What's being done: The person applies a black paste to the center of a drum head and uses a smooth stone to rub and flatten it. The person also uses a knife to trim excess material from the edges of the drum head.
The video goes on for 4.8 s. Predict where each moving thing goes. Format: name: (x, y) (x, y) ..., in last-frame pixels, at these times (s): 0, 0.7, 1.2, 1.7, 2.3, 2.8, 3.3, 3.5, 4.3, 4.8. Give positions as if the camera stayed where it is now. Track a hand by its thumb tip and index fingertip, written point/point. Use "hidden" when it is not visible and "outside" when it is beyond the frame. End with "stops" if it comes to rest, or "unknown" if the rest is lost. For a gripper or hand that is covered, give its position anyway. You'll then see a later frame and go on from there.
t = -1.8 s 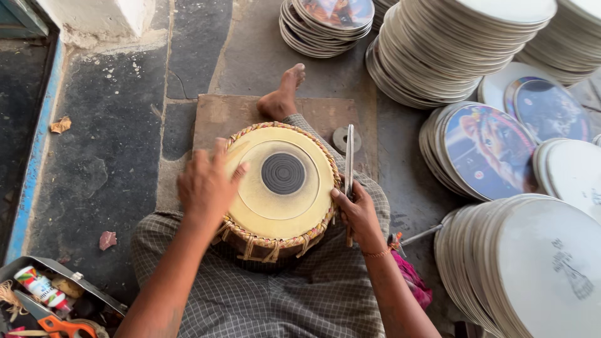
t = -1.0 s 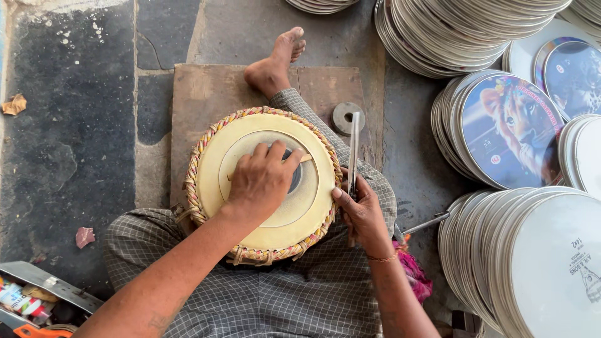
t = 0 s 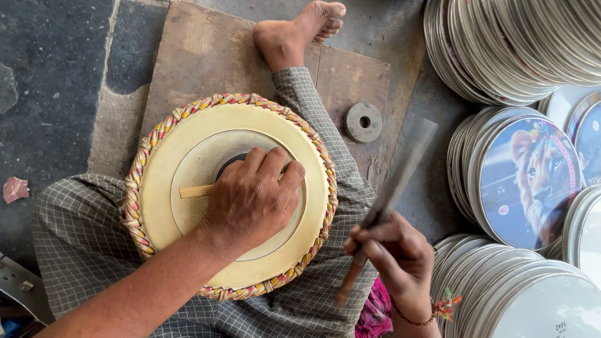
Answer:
tabla drum with braided rim: (231, 194) (231, 193) (230, 191) (231, 188) (228, 183) (231, 181) (239, 186) (239, 190) (233, 185) (232, 184)
long metal knife: (385, 207) (327, 197) (325, 198) (326, 206) (323, 214) (317, 234) (356, 203) (358, 198) (346, 201) (328, 195)
flat bamboo strip: (235, 188) (238, 185) (239, 183) (243, 181) (244, 175) (252, 168) (253, 173) (254, 177) (246, 165) (245, 165)
left hand: (293, 187)/(290, 170) (295, 184)/(293, 167) (291, 181)/(290, 170) (295, 182)/(294, 176) (294, 185)/(296, 173) (293, 191)/(303, 181) (302, 171)/(295, 151) (303, 179)/(290, 162) (303, 173)/(305, 159) (304, 170)/(299, 159)
right hand: (370, 242)/(372, 210) (338, 239)/(332, 185) (328, 231)/(341, 233) (326, 241)/(338, 240) (318, 251)/(330, 254) (304, 272)/(317, 271) (319, 214)/(334, 210) (323, 213)/(338, 212) (340, 232)/(354, 220) (328, 225)/(344, 224)

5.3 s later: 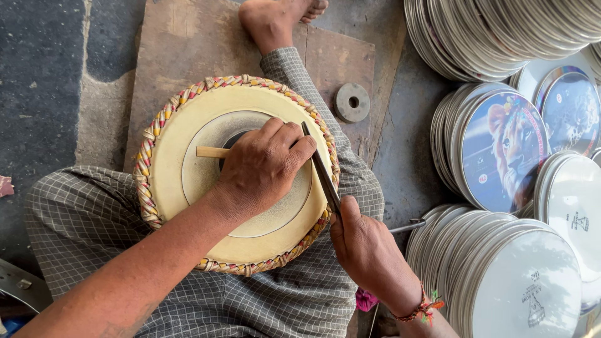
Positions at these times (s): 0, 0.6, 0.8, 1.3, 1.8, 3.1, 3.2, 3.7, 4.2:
tabla drum with braided rim: (237, 175) (239, 171) (240, 171) (242, 169) (249, 172) stops
long metal knife: (330, 188) (329, 199) (329, 206) (325, 225) (368, 156) (336, 173) (333, 174) (332, 182) (331, 192)
flat bamboo strip: (249, 158) (257, 154) (260, 153) (266, 150) (263, 150) (251, 161) (252, 160) (256, 159) (257, 161)
left hand: (299, 154)/(304, 146) (304, 156)/(312, 145) (304, 156)/(313, 149) (316, 157)/(310, 145) (309, 148)/(299, 128) (307, 153)/(304, 144) (307, 151)/(305, 141) (305, 157)/(308, 149) (307, 161)/(309, 151)
right hand: (330, 217)/(345, 221) (327, 228)/(340, 235) (325, 236)/(337, 239) (321, 256)/(332, 260) (334, 174)/(351, 179) (341, 203)/(355, 200) (339, 202)/(354, 201) (338, 215)/(352, 213) (335, 222)/(349, 225)

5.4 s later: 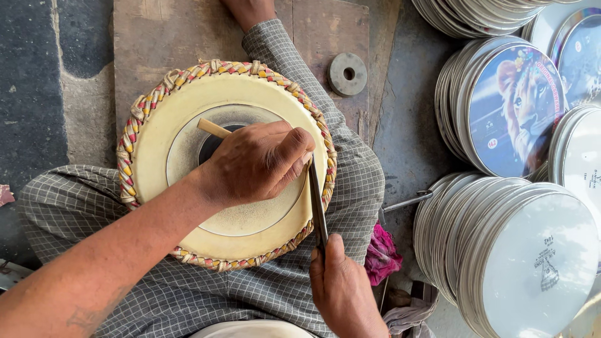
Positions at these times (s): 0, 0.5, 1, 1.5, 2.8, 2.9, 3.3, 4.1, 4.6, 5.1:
long metal knife: (319, 216) (365, 156) (349, 164) (327, 166) (319, 202) (319, 203) (314, 211) (354, 165) (333, 159) (324, 158)
flat bamboo strip: (251, 147) (239, 136) (233, 152) (236, 155) (247, 150) (249, 150) (256, 145) (243, 144) (239, 145) (236, 144)
left hand: (307, 157)/(304, 144) (296, 106)/(281, 94) (291, 141)/(289, 132) (297, 142)/(294, 133) (305, 149)/(304, 140) (307, 148)/(304, 140) (309, 145)/(302, 136) (300, 139)/(296, 127) (295, 130)/(293, 118) (294, 131)/(291, 120)
right hand: (314, 255)/(327, 253) (319, 180)/(339, 179) (340, 189)/(349, 195) (334, 195)/(352, 196) (319, 235)/(332, 234) (316, 236)/(329, 234) (309, 246)/(321, 245) (325, 185)/(335, 184) (339, 185)/(354, 185) (332, 187)/(348, 186)

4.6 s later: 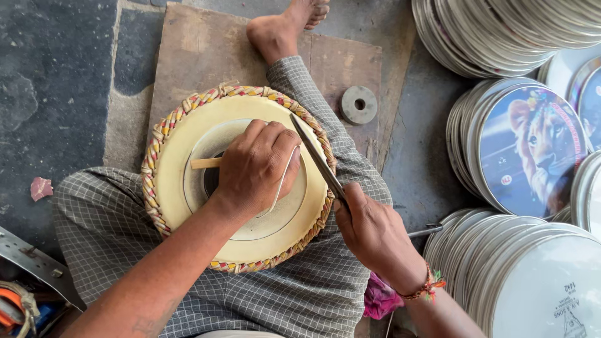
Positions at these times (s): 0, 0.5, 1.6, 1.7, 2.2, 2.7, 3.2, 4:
tabla drum with braided rim: (239, 178) (236, 174) (232, 169) (231, 169) (233, 166) (247, 167) (243, 176) (248, 170)
long metal knife: (332, 180) (324, 179) (319, 209) (319, 212) (315, 225) (359, 166) (353, 169) (332, 178)
flat bamboo strip: (244, 161) (241, 160) (248, 156) (249, 156) (258, 151) (258, 135) (250, 157) (251, 158)
left hand: (295, 151)/(293, 140) (295, 151)/(292, 141) (302, 159)/(298, 147) (304, 158)/(298, 147) (312, 153)/(303, 143) (314, 127)/(303, 107) (298, 150)/(295, 146) (300, 155)/(301, 144)
right hand: (336, 205)/(352, 206) (331, 207)/(346, 207) (315, 237)/(327, 238) (313, 241)/(326, 239) (304, 254)/(316, 255) (327, 189)/(340, 192) (349, 198)/(363, 201) (339, 206)/(354, 208)

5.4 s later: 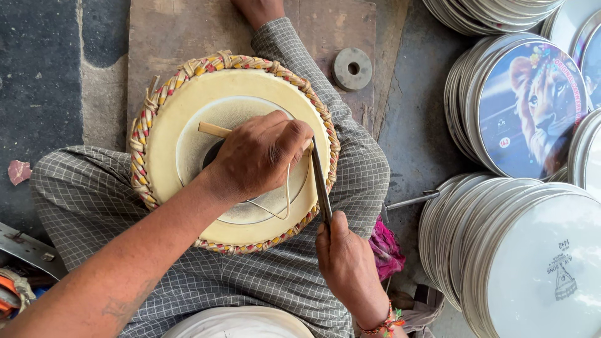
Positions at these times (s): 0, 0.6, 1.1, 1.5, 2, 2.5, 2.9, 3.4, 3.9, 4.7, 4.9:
tabla drum with braided rim: (236, 154) (230, 151) (241, 163) (236, 161) (237, 156) (238, 152) (234, 153) (235, 149) (227, 144) (234, 153) (237, 151)
long metal knife: (324, 199) (329, 199) (365, 157) (340, 160) (328, 163) (329, 178) (323, 192) (317, 203) (333, 173) (335, 147) (328, 146)
flat bamboo strip: (252, 140) (249, 130) (247, 134) (242, 138) (243, 138) (247, 137) (249, 137) (255, 133) (243, 113) (239, 128) (239, 129)
left hand: (305, 142)/(302, 135) (307, 123)/(298, 114) (300, 131)/(298, 126) (297, 141)/(296, 128) (297, 142)/(294, 131) (301, 145)/(303, 127) (302, 144)/(302, 131) (307, 141)/(305, 129) (306, 98)/(303, 85) (293, 127)/(295, 114) (296, 127)/(294, 115)
right hand: (320, 229)/(332, 230) (306, 224)/(316, 226) (331, 178)/(340, 173) (343, 187)/(357, 191) (333, 190)/(349, 193) (329, 207)/(341, 209) (320, 222)/(332, 222) (311, 232)/(323, 233) (299, 189)/(316, 186) (337, 180)/(352, 178) (333, 172)/(347, 174)

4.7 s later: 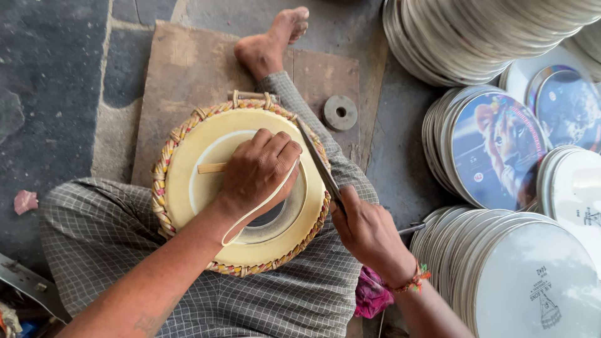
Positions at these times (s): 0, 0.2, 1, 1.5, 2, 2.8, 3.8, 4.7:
tabla drum with braided rim: (241, 187) (244, 185) (240, 178) (238, 175) (237, 171) (237, 167) (257, 178) (243, 173)
long metal knife: (329, 179) (323, 178) (321, 190) (320, 200) (319, 212) (313, 232) (359, 177) (325, 175)
flat bamboo strip: (246, 165) (246, 166) (244, 165) (247, 165) (250, 162) (259, 157) (272, 157) (246, 164)
left hand: (293, 163)/(294, 152) (295, 163)/(293, 153) (294, 166)/(293, 154) (295, 168)/(292, 159) (296, 164)/(295, 158) (305, 165)/(302, 150) (309, 153)/(312, 144) (295, 154)/(293, 145)
right hand: (332, 208)/(345, 206) (328, 201)/(341, 202) (325, 216)/(338, 218) (321, 227)/(333, 227) (317, 238)/(329, 240) (306, 259)/(317, 258) (334, 190)/(344, 188) (332, 199)/(345, 197)

